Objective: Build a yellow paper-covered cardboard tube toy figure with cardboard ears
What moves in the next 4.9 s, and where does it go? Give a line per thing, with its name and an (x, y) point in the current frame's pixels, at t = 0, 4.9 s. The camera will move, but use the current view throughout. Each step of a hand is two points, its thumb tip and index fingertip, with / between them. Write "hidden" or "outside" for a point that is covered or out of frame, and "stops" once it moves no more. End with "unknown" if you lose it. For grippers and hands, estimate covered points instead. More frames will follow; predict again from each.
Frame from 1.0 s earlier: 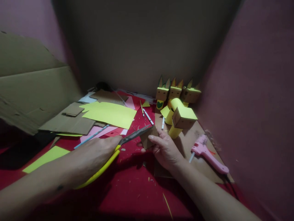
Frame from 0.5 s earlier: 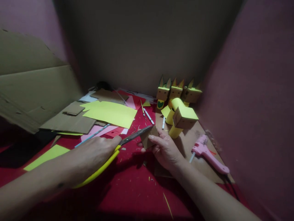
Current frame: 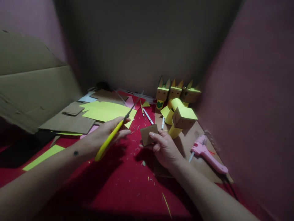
yellow-handled scissors: (119, 127) (124, 155)
left hand: (132, 132)/(131, 126) (122, 155)/(125, 156)

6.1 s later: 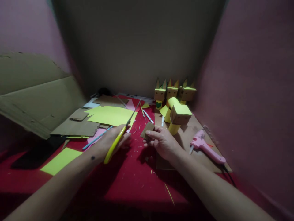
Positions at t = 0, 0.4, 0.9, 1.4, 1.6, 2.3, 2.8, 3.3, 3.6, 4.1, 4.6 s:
yellow-handled scissors: (123, 131) (133, 118) (131, 122) (131, 123) (130, 124) (130, 127) (132, 128) (130, 128) (128, 126) stops
small brown cardboard piece: (147, 130) (148, 131) (147, 134) (146, 135) (144, 137) (144, 141) (152, 127) (149, 132) (145, 137) (142, 140) (147, 133)
left hand: (136, 133)/(131, 135) (148, 126)/(144, 117) (147, 127)/(145, 119) (147, 128)/(144, 123) (146, 129)/(145, 125) (143, 129)/(145, 127) (142, 131)/(139, 137) (144, 136)/(141, 139) (140, 131)/(140, 125) (141, 133)/(139, 132) (139, 128)/(138, 132)
right hand: (145, 133)/(148, 131) (145, 136)/(147, 133) (148, 132)/(143, 135) (144, 135)/(144, 135) (143, 137)/(145, 138) (144, 139)/(147, 142) (152, 127)/(153, 130) (148, 133)/(151, 130) (146, 140)/(149, 138) (144, 142)/(145, 143) (146, 134)/(149, 134)

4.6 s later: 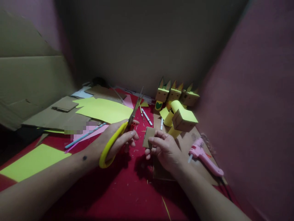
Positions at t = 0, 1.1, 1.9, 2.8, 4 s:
small brown cardboard piece: (149, 138) (147, 140) (144, 148) (148, 139) (149, 137)
left hand: (139, 130)/(137, 134) (145, 140)/(140, 146) (144, 141)/(141, 137) (142, 140)/(140, 139) (143, 135)/(142, 130)
right hand: (147, 139)/(150, 138) (145, 142)/(146, 140) (141, 149)/(142, 147) (147, 142)/(150, 136) (148, 138)/(148, 136)

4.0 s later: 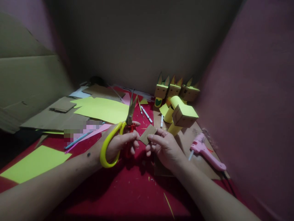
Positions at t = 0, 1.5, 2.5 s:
yellow-handled scissors: (125, 126) (128, 148) (125, 149)
small brown cardboard piece: (148, 134) (150, 125) (149, 127)
left hand: (142, 132)/(142, 127) (128, 146)/(135, 145) (116, 150)/(120, 148)
right hand: (147, 135)/(147, 134) (151, 124)/(152, 121) (147, 125)/(149, 123)

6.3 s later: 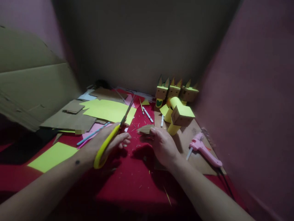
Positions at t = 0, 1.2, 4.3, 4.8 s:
yellow-handled scissors: (117, 129) (129, 118) (136, 137) (135, 137)
small brown cardboard piece: (145, 130) (143, 134) (156, 122) (155, 123)
left hand: (132, 133)/(129, 131) (144, 125)/(143, 118) (137, 137)/(141, 139) (134, 137)/(139, 139)
right hand: (150, 128)/(143, 131) (139, 139)/(140, 138) (157, 122)/(160, 122) (157, 122)/(159, 122)

